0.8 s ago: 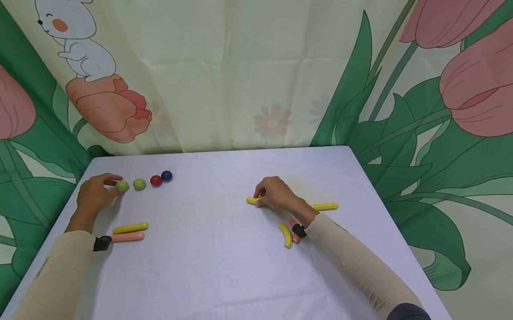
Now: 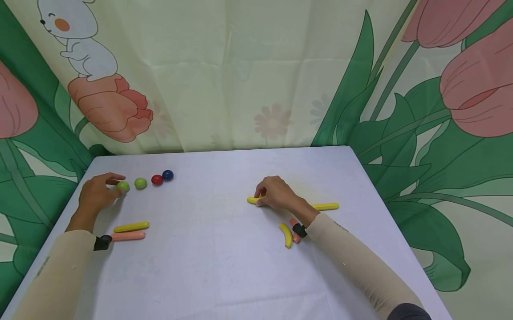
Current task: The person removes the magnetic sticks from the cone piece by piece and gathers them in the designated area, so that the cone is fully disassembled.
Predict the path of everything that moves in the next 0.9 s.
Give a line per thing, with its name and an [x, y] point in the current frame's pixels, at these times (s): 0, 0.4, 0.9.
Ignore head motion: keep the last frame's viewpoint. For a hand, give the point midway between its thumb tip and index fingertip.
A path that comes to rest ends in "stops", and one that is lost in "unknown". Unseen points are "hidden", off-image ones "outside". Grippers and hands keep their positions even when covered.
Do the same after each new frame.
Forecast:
left hand: [122, 186] [122, 184] [149, 179]

